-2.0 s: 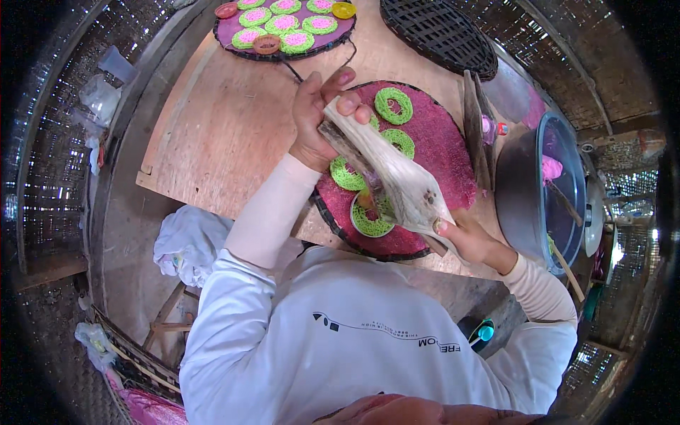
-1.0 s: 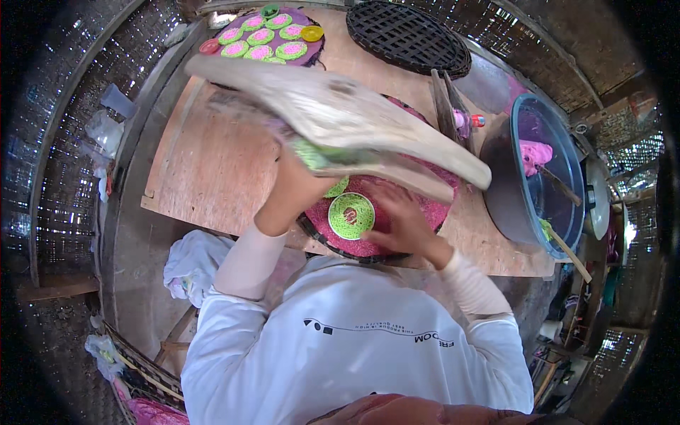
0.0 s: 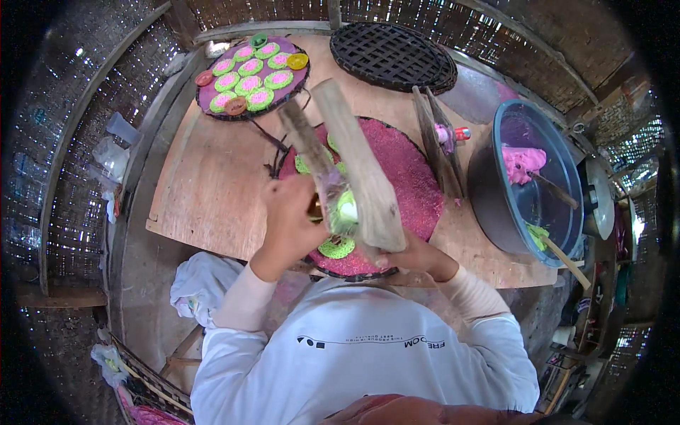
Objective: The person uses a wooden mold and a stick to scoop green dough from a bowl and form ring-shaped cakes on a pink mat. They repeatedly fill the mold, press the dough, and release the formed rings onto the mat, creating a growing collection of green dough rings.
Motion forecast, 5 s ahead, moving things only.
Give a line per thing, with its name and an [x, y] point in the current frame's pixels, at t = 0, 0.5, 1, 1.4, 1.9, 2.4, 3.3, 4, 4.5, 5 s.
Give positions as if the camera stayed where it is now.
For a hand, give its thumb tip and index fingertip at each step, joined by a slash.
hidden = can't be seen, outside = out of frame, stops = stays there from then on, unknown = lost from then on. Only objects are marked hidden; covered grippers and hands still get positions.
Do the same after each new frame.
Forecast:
wooden press top with white plunger: [367, 191] [414, 94] [453, 146] [402, 150] [328, 165] [320, 175] [306, 178] [315, 154] [210, 190] [201, 213]
wooden press base with brass barrel: [335, 202] [397, 103] [429, 143] [370, 161] [314, 190] [311, 197] [297, 195] [302, 182] [220, 218] [212, 239]
white ring mold: [352, 209] [329, 204] [329, 204] [329, 204] [329, 204] [329, 204] [329, 204] [329, 204] [327, 200] [290, 226]
round tray with dark pink mat: [363, 197] [363, 197] [337, 184] [332, 191] stops
left hand: [334, 216]/[320, 182] [307, 258]/[281, 241] [254, 159]/[248, 157] [265, 90]/[270, 72] [220, 124]/[242, 126] [231, 133]/[244, 148] [224, 137]/[230, 155] [331, 183]/[316, 141] [239, 212]/[226, 198] [231, 230]/[216, 219]
right hand: [379, 255]/[362, 227] [405, 142]/[406, 138] [422, 188]/[416, 179] [409, 220]/[398, 201] [379, 173]/[375, 206] [366, 189]/[382, 209] [347, 191]/[385, 204] [366, 151]/[359, 185] [339, 222]/[317, 166] [312, 239]/[279, 200]

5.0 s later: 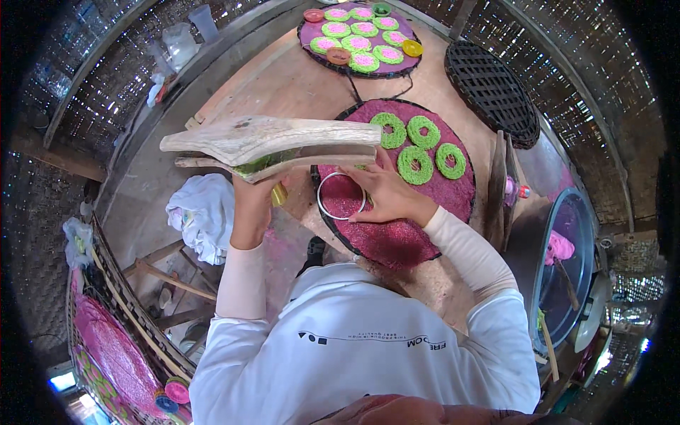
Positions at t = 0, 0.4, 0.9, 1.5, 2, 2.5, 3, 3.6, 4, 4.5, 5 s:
wooden press top with white plunger: [266, 138] [331, 129] [353, 162] [356, 170] [345, 161] [371, 160] [407, 140] [389, 144] [477, 233] [544, 331] [594, 238]
wooden press base with brass barrel: [263, 170] [319, 171] [342, 187] [348, 195] [330, 181] [344, 172] [381, 148] [359, 161] [422, 220] [452, 254] [559, 265]
left hand: [289, 171]/[278, 153] [356, 177]/[348, 140] [247, 89]/[261, 109] [268, 112]/[272, 134] [246, 100]/[253, 125] [350, 159]/[357, 153] [343, 183]/[354, 176] [375, 176]/[386, 129] [455, 217]/[468, 199] [439, 268]/[454, 255] [574, 264]/[586, 229]
right hand: [356, 219]/[345, 166] [414, 181]/[384, 157] [394, 179]/[397, 212] [391, 186]/[419, 210] [373, 184]/[405, 192] [397, 189]/[412, 191] [429, 177]/[429, 177] [424, 196]/[428, 190] [545, 123]/[524, 94] [532, 326]/[566, 307] [599, 276]/[593, 263]

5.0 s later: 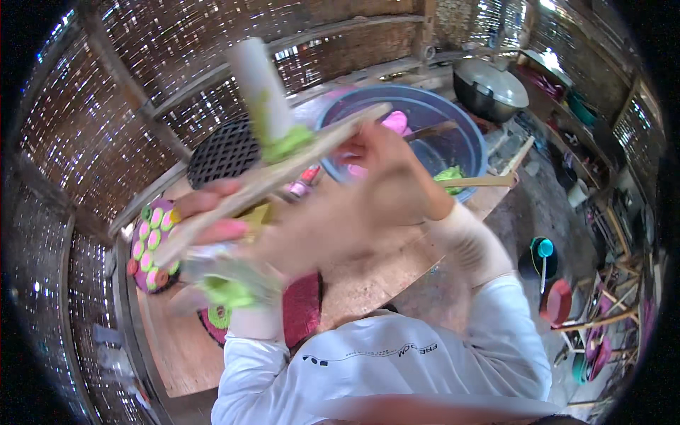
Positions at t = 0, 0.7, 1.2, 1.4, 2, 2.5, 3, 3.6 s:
wooden press top with white plunger: [276, 175] [229, 187] [216, 202] [217, 205] [218, 186] [252, 172] [265, 157] [233, 169]
wooden press base with brass barrel: [234, 282] [234, 245] [222, 258] [221, 259] [221, 236] [268, 214] [305, 203] [261, 199]
wooden stick with green dough: [478, 182] [458, 142] [446, 160] [437, 169] [410, 169] [426, 146] [397, 149] [402, 172]
left hand: [251, 250]/[226, 226] [224, 211]/[208, 202] [201, 219]/[194, 212] [204, 218]/[195, 212] [206, 197]/[193, 192] [266, 194]/[250, 182] [305, 183]/[290, 170] [272, 189]/[254, 174]
right hand: [368, 129]/[355, 134] [453, 159]/[455, 158] [437, 184]/[436, 183] [424, 194]/[423, 192] [401, 192]/[399, 189] [428, 155]/[429, 156] [388, 161]/[385, 156] [408, 186]/[395, 167]

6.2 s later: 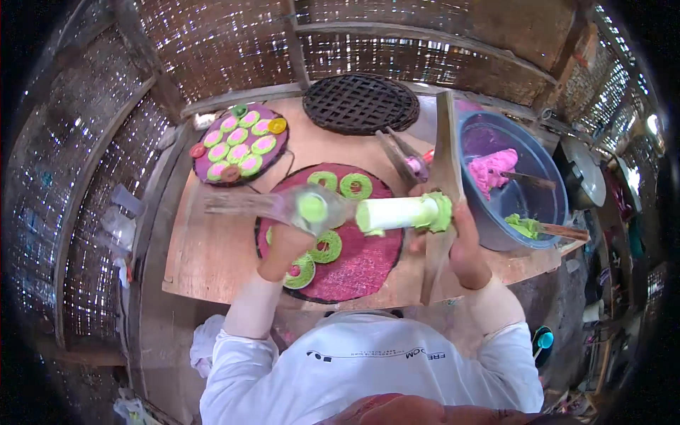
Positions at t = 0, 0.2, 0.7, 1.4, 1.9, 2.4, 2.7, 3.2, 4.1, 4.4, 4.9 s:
wooden press top with white plunger: [441, 210] [389, 210] [306, 232] [293, 209] [285, 233] [289, 241] [318, 227] [239, 204] [229, 200] [235, 199] [221, 206]
wooden press base with brass barrel: [310, 208] [293, 239] [312, 265] [281, 235] [276, 250] [280, 258] [311, 251] [238, 241] [230, 231] [234, 231] [225, 236]
white ring mold: [296, 271] [296, 271] [296, 271] [296, 271] [296, 271] [296, 271] [296, 271] [296, 271] [299, 269] [298, 269] [320, 252]
left hand: [323, 218]/[322, 199] [316, 253]/[311, 224] [330, 296]/[325, 251] [210, 174]/[234, 164] [217, 198]/[227, 206] [226, 203]/[235, 213] [238, 196]/[264, 180] [266, 235]/[245, 202] [249, 229]/[231, 206] [252, 230]/[234, 206] [242, 239]/[225, 217]
right hand: [459, 200]/[425, 180] [371, 248]/[397, 162] [313, 293]/[311, 218] [341, 234]/[342, 254] [325, 253]/[341, 263] [325, 257]/[348, 276] [342, 253]/[356, 266] [304, 261]/[293, 238] [309, 283]/[297, 242] [303, 289]/[297, 241] [323, 278]/[323, 222]

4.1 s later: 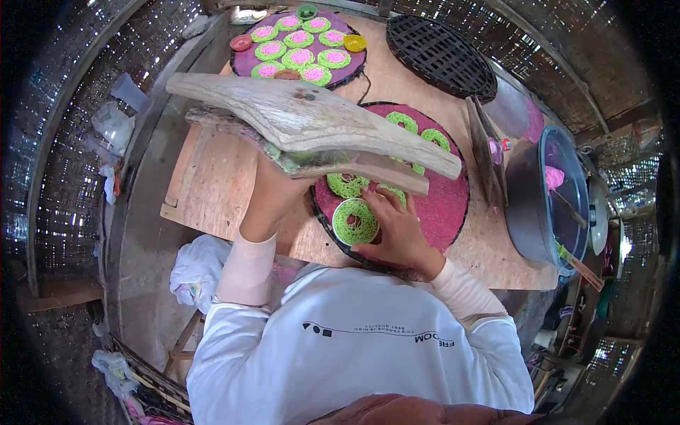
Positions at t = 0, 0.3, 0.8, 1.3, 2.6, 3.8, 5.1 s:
wooden press top with white plunger: [308, 117] [318, 119] [289, 122] [318, 155] [426, 227] [421, 228] [320, 185]
wooden press base with brass barrel: [297, 161] [304, 162] [284, 166] [316, 201] [410, 248] [412, 252] [320, 216]
white ring mold: [356, 222] [355, 221] [393, 211] [401, 243] [401, 243] [401, 243] [444, 218]
left hand: [332, 167]/[304, 125] [336, 170]/[310, 126] [309, 175]/[288, 138] [348, 207]/[326, 173] [327, 164]/[346, 178] [319, 175]/[344, 167] [337, 210]/[326, 195]
right hand: [362, 240]/[366, 191] [355, 246]/[368, 189] [391, 242]/[413, 180] [430, 241]/[441, 194] [456, 242]/[455, 257] [453, 243]/[471, 249] [429, 231]/[442, 180]

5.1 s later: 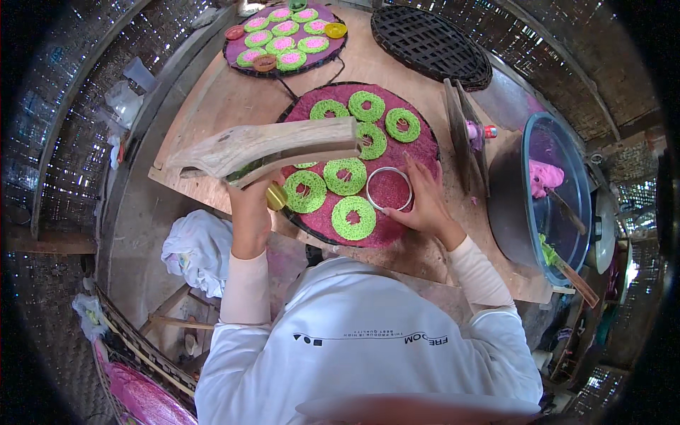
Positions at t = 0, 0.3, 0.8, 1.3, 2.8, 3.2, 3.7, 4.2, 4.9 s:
wooden press top with white plunger: [260, 147] [242, 148] [220, 141] [216, 130] [496, 266] [503, 148] [506, 135] [507, 147] [496, 164]
wooden press base with brass barrel: [258, 175] [247, 176] [226, 166] [222, 156] [355, 194] [354, 169] [382, 211] [431, 241] [423, 282]
white ring mold: [389, 190] [358, 219] [358, 219] [358, 219] [358, 219] [358, 219] [358, 219] hidden hidden
round tray with dark pink mat: [356, 165] [354, 163] [356, 168] [363, 170] [375, 171] stops
wooden stick with green dough: [575, 279] [575, 279] [575, 279] [575, 279] [575, 279] [575, 279] [574, 279] [614, 264] [629, 251]
left hand: [274, 171]/[266, 157] [265, 168]/[260, 159] [245, 156]/[240, 152] [243, 153]/[234, 144] [344, 221]/[364, 193] [409, 178]/[408, 121] [444, 191]/[458, 170] [471, 209]/[487, 202] [459, 239]/[476, 226]
right hand: [388, 211]/[404, 157] [408, 182]/[431, 147] [440, 154]/[435, 156] [432, 214]/[425, 206] [476, 253]/[530, 201] [582, 188]/[573, 189] [565, 248]/[565, 249] [592, 273]/[594, 257] [582, 221]/[579, 200]

